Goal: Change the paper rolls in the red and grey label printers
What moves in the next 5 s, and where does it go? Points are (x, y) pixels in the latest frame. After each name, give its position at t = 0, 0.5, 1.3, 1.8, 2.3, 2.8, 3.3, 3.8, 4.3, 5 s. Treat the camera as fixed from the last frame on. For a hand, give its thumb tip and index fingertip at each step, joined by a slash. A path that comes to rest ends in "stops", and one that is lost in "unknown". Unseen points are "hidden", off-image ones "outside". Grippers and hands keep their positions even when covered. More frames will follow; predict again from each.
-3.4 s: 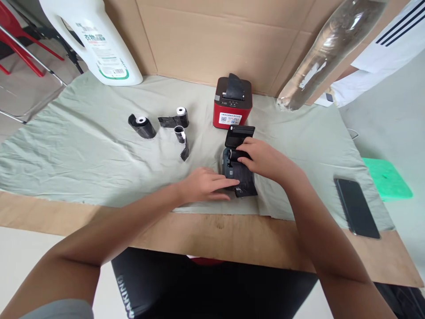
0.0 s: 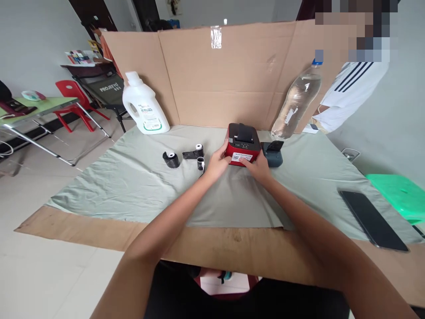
red label printer: (242, 145) (246, 174) (246, 175) (244, 174) (243, 176) (244, 175) (245, 177) (245, 173) stops
black paper roll with white core: hidden hidden (246, 161) (245, 164) (246, 172) (244, 168) (246, 163) (241, 144) (241, 139) (242, 136)
left hand: (230, 161)/(233, 140) (225, 198)/(228, 171) (222, 193)/(232, 178) (233, 165)/(238, 165) (247, 169)/(250, 169) (238, 169)/(243, 171) (239, 160)/(245, 158) (239, 149)/(247, 143) (238, 145)/(243, 137) (240, 141)/(239, 133)
right hand: (240, 160)/(250, 146) (243, 194)/(254, 172) (243, 194)/(259, 168) (243, 195)/(258, 168) (243, 194)/(259, 167) (245, 192)/(258, 166) (259, 187)/(260, 166) (242, 146)/(243, 151) (240, 140)/(244, 137) (239, 135)/(244, 131)

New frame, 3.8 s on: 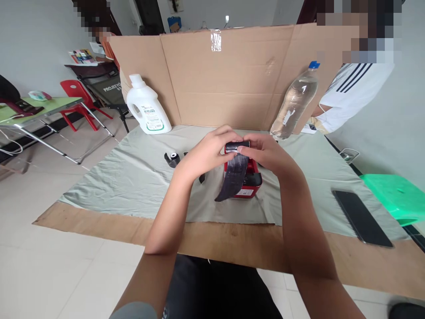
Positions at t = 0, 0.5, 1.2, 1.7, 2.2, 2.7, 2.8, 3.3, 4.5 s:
black paper roll with white core: (237, 147) (236, 143) (237, 141) (237, 139) (184, 137) (177, 164) (182, 168) (188, 171) (188, 171)
thin black paper roll: (202, 177) (202, 177) (202, 177) (202, 177) (202, 177) (202, 177) (202, 177) (202, 177) (246, 141)
left hand: (235, 151)/(243, 145) (234, 147)/(240, 140) (236, 144)/(235, 136) (236, 144)/(235, 135) (183, 141)/(178, 132) (182, 169)/(175, 165) (188, 172)/(180, 167) (189, 155)/(180, 154) (242, 144)/(236, 141)
right hand: (238, 148)/(240, 153) (236, 143)/(240, 140) (235, 139)/(240, 135) (235, 139)/(240, 135) (244, 129)/(248, 126) (239, 133)/(241, 134) (239, 134)/(241, 134) (245, 132)/(247, 132) (235, 137)/(238, 143)

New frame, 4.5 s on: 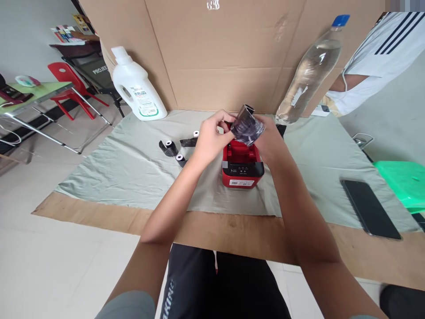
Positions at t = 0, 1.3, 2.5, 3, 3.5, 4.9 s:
grey label printer: (280, 130) (280, 130) (280, 130) (280, 130) hidden (271, 137)
red label printer: (242, 165) (242, 165) (240, 163) (240, 167) (242, 164) (238, 131)
thin black paper roll: (244, 124) (240, 156) (238, 159) (239, 160) hidden hidden
right hand: (233, 121)/(237, 129) (244, 152)/(236, 154) (245, 164)/(242, 167) (244, 166)/(243, 167) unknown

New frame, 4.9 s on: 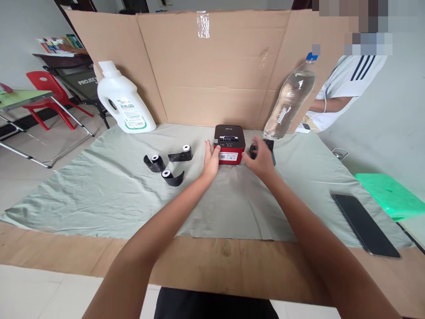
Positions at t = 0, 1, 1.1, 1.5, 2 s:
grey label printer: (262, 152) (239, 191) stops
left hand: (219, 149)/(210, 141) (225, 186)/(231, 174) stops
right hand: (244, 154)/(254, 136) (230, 205)/(253, 179) stops

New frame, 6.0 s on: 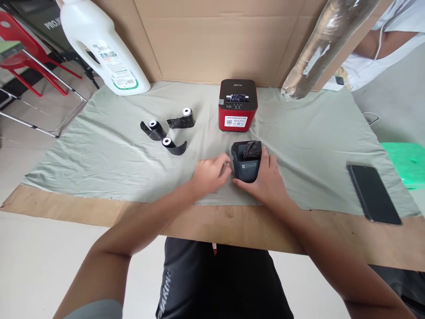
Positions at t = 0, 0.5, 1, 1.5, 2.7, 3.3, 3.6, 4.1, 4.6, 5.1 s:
left hand: (229, 165)/(230, 163) (228, 173)/(231, 156) (225, 167)/(231, 155) (225, 165)/(232, 155) (225, 166)/(234, 158) (224, 164)/(233, 156) (225, 163)/(233, 154) (224, 162)/(234, 149) (224, 160)/(232, 141) (224, 157)/(231, 137)

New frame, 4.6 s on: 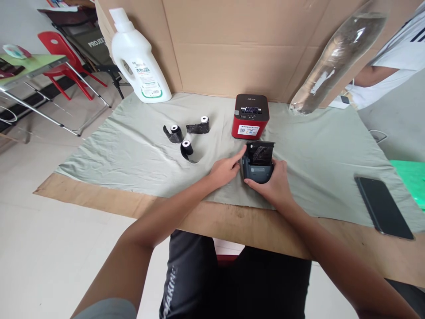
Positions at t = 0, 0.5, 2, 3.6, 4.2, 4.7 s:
small black paper roll: (261, 154) (261, 154) (259, 150) (234, 141) (235, 145) (229, 143)
left hand: (236, 164)/(245, 147) (236, 161)/(243, 144) (238, 164)/(252, 162) (228, 146)/(225, 137) (235, 159)/(228, 132) (236, 155)/(224, 131)
right hand: (245, 180)/(268, 159) (244, 180)/(267, 159) (264, 154)/(262, 153) (230, 143)/(231, 134) (231, 144)/(227, 138) (233, 141)/(232, 141)

